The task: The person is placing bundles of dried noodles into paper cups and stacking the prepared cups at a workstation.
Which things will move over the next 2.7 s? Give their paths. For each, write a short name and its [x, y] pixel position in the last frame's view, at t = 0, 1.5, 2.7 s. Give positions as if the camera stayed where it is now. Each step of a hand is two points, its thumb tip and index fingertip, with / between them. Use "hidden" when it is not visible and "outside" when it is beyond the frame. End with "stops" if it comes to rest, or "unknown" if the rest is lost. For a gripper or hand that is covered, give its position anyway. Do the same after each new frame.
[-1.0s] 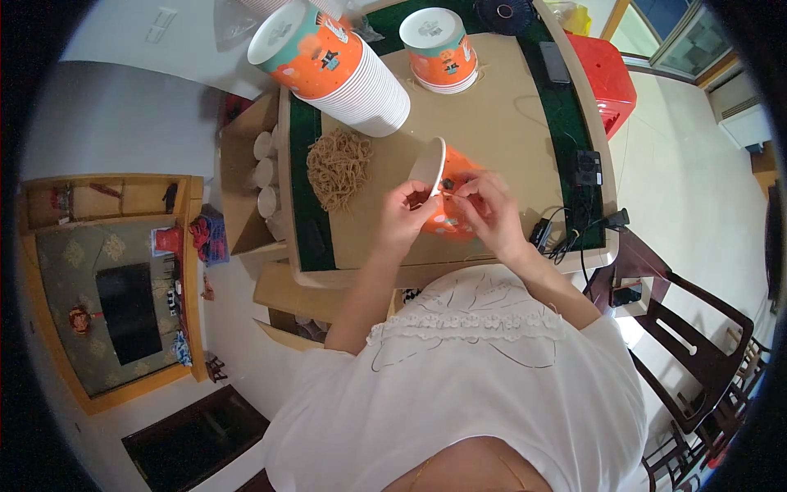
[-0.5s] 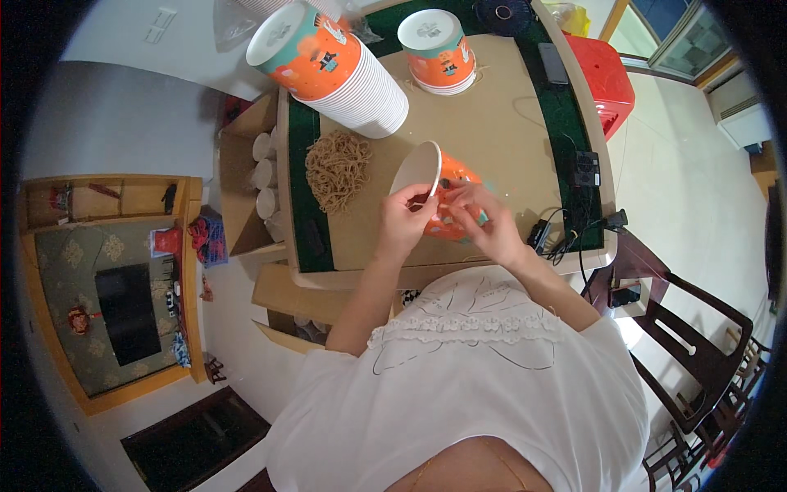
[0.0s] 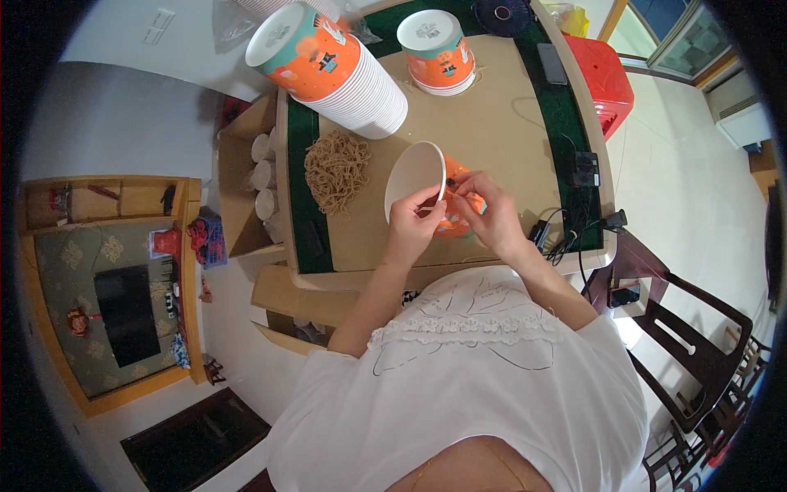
orange paper cup with white interior: [433, 187] [443, 172] [451, 146]
short piece of tan twine: [429, 207] [468, 177] [485, 162]
left hand: [443, 202]/[445, 188] [467, 177]/[470, 179] [482, 172]/[486, 168]
right hand: [461, 201]/[465, 195] [467, 220]/[459, 212] [483, 151]/[481, 147]

